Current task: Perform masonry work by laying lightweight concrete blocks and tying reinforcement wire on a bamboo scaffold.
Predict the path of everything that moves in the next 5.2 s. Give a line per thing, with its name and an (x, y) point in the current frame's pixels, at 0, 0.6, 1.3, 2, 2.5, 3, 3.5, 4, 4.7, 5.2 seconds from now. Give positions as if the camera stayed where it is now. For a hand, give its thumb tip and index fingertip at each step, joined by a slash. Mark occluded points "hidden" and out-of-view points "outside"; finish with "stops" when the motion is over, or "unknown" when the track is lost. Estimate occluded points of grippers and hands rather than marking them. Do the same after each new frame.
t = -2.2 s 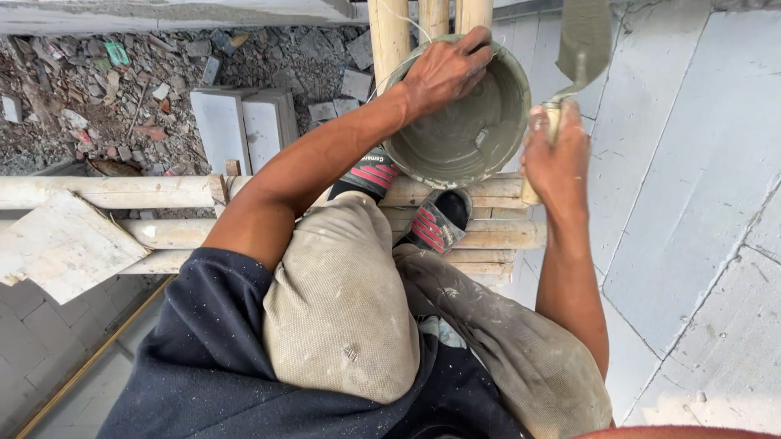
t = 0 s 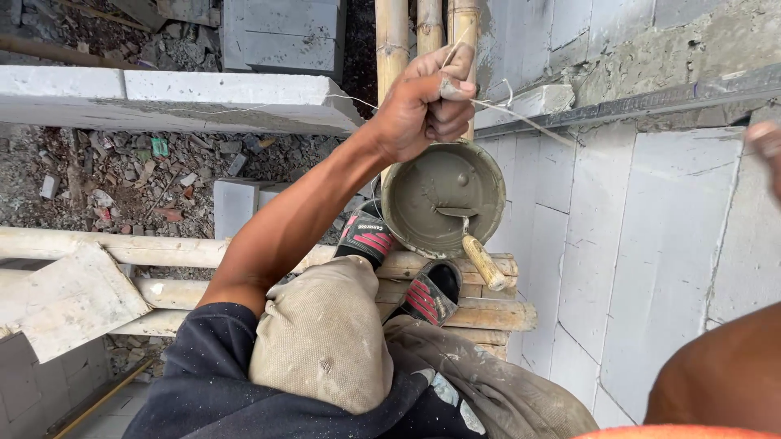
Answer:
white string line: (449, 59) (515, 137) (558, 146) outside outside outside outside outside outside (229, 26)
thin dark tie wire: hidden hidden hidden hidden (377, 25) (361, 15) outside outside (254, 105) (256, 5)
left hand: (475, 93)/(443, 87) (515, 172)/(500, 159) (526, 167)/(565, 134) outside (366, 74)/(353, 45) outside outside outside outside (201, 25)/(123, 46)
right hand: (720, 169)/(733, 155) (523, 171)/(509, 150) (536, 58)/(515, 68) outside outside outside outside outside/(286, 0) (269, 50)/(301, 98) outside/(293, 24)

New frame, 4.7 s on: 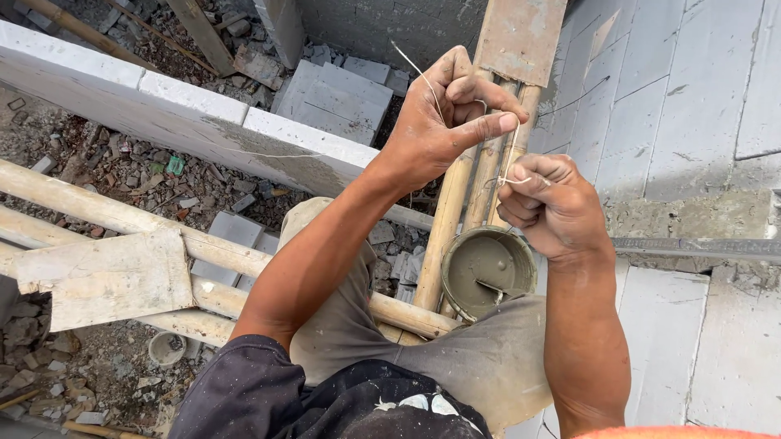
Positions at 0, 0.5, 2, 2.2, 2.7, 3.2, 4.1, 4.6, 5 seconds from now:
white string line: (516, 128) (495, 138) (505, 137) (498, 148) (511, 163) (493, 149) (523, 150) (527, 156) (529, 161)
thin dark tie wire: (495, 182) (534, 140) (559, 149) (572, 149) (547, 176) (488, 180) (538, 164) (538, 166) (534, 172)
left hand: (509, 119)/(466, 100) (487, 134)/(449, 130) (499, 133)/(487, 148) (494, 116)/(499, 92) (513, 177)/(509, 172) (512, 150)/(502, 138) (526, 162)/(526, 160) (528, 164)/(523, 164) (528, 167)/(522, 170)
right hand: (531, 161)/(531, 188) (571, 134)/(551, 155) (548, 160)/(556, 154) (564, 161)/(572, 154) (531, 186)/(547, 181) (493, 186)/(500, 182) (554, 169)/(541, 188) (555, 177)/(559, 169) (535, 174)/(547, 175)

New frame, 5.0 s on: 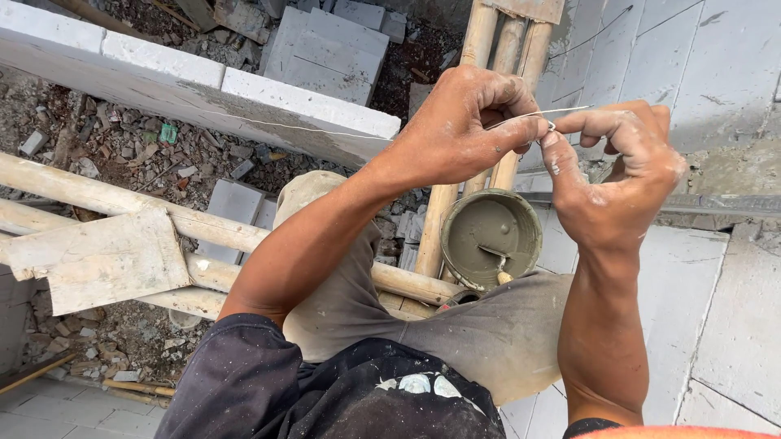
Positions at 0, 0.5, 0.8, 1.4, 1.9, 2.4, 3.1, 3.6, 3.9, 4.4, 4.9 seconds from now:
white string line: (543, 117) (550, 111) (556, 112) (507, 97) (527, 105) (519, 93) (550, 83) (531, 93) (549, 92) (558, 131) (562, 120)
thin dark tie wire: (549, 130) (560, 138) (563, 127) hidden hidden (542, 119) (588, 116) (581, 122) (569, 119) (581, 141) (596, 136)
left hand: (542, 126)/(535, 128) (546, 145)/(554, 124) (553, 129)/(560, 110) (529, 87)/(519, 103) (523, 80)/(519, 103) (540, 94)/(523, 109) (555, 126)/(566, 93) (564, 124)/(556, 113) (551, 109)/(553, 98) (569, 155)/(558, 150) (573, 142)/(560, 143)
right hand: (550, 132)/(564, 134) (572, 138)/(567, 148) (574, 132)/(570, 141) (512, 144)/(521, 149) (533, 117)/(537, 123) (552, 122)/(555, 123) (608, 117)/(609, 132) (599, 129)/(601, 147) (580, 130)/(587, 145) (609, 140)/(604, 156) (626, 130)/(633, 142)

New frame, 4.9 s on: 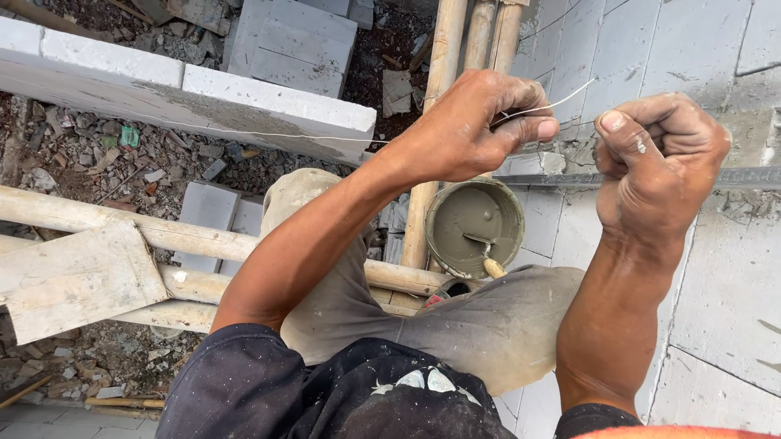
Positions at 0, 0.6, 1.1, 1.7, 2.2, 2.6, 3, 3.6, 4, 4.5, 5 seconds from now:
white string line: (543, 110) (531, 102) (539, 98) (529, 89) (534, 119) (528, 118) (499, 111) (509, 114) (507, 114) (485, 103) (485, 111)
thin dark tie wire: (578, 124) (555, 127) (554, 115) (537, 115) (545, 121) (529, 132) (517, 122) (498, 148) (512, 131) (494, 134) (498, 121)
left hand: (556, 132)/(542, 133) (547, 117)/(524, 131) (548, 105)/(538, 118) (533, 102)/(526, 99) (524, 129)/(528, 123) (526, 132)/(528, 123) (504, 119)/(498, 121) (506, 125)/(506, 122) (506, 122)/(506, 115) (492, 115)/(485, 117) (489, 125)/(480, 129)
right hand: (608, 117)/(615, 130) (566, 131)/(562, 137) (561, 121)/(548, 128) (543, 124)/(542, 134) (548, 120)/(537, 128) (547, 116)/(538, 127) (526, 119)/(530, 124) (514, 136)/(507, 144) (511, 137)/(504, 141) (506, 133)/(506, 131) (516, 116)/(520, 116)

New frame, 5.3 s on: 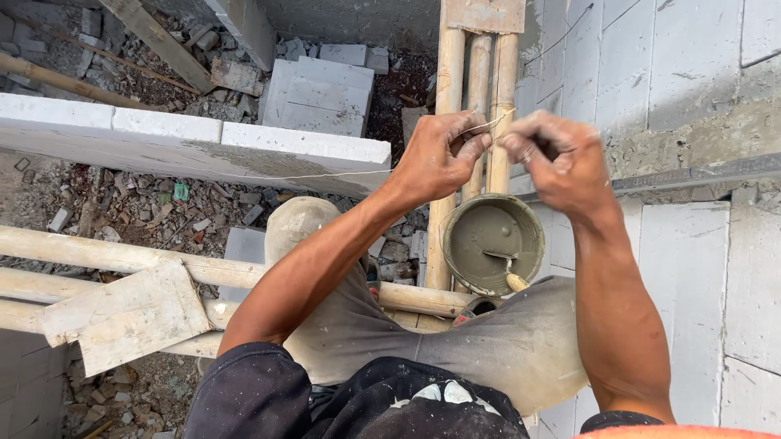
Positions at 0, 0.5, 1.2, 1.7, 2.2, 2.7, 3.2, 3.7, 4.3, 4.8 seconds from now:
white string line: (483, 127) (490, 132) (500, 95) (498, 97) (496, 97) (458, 85) (463, 81) (444, 69) (448, 83) (452, 93)
thin dark tie wire: (495, 143) (493, 150) (500, 109) (503, 115) hidden hidden hidden hidden hidden (475, 146)
left hand: (487, 137)/(484, 137) (489, 146)/(488, 145) (499, 106)/(497, 106) (499, 105)/(494, 101) (509, 103)/(494, 130) (468, 86)/(472, 122) (466, 79)/(472, 111) (446, 69)/(448, 105) (464, 81)/(468, 70) (469, 98)/(470, 94)
right hand: (502, 141)/(496, 147) (500, 150)/(498, 160) (506, 113)/(503, 125) (512, 111)/(517, 116) (520, 104)/(526, 113) (478, 125)/(487, 126) unknown

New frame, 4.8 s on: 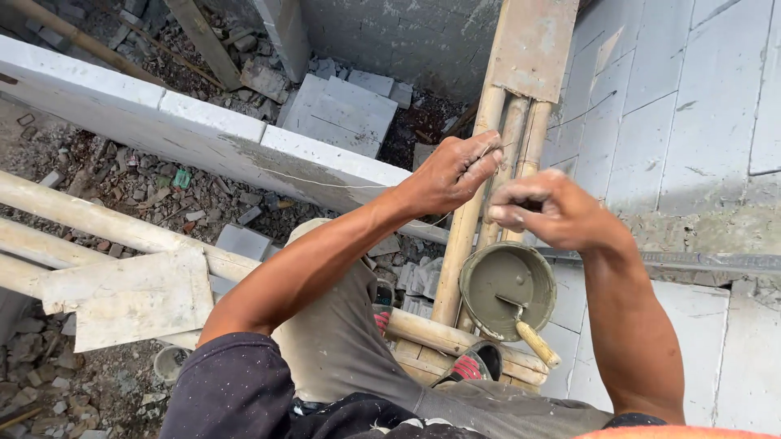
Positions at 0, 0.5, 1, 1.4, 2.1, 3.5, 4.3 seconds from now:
white string line: (486, 150) (490, 136) (491, 135) (482, 141) (450, 138) (360, 148) (390, 65)
thin dark tie wire: (498, 201) (512, 164) (507, 154) (493, 161) (535, 160) (484, 155) (624, 165)
left hand: (501, 158)/(501, 154) (493, 142)/(487, 158) (500, 158)/(496, 150) (484, 143)/(481, 140) (460, 122)/(460, 126) (444, 78)/(444, 91) (392, 63)/(400, 84)
right hand: (510, 180)/(512, 189) (529, 178)/(527, 179) (512, 161)/(512, 153) (499, 164)/(497, 157) (545, 140)/(541, 137) (496, 169)/(493, 168) (612, 146)/(608, 161)

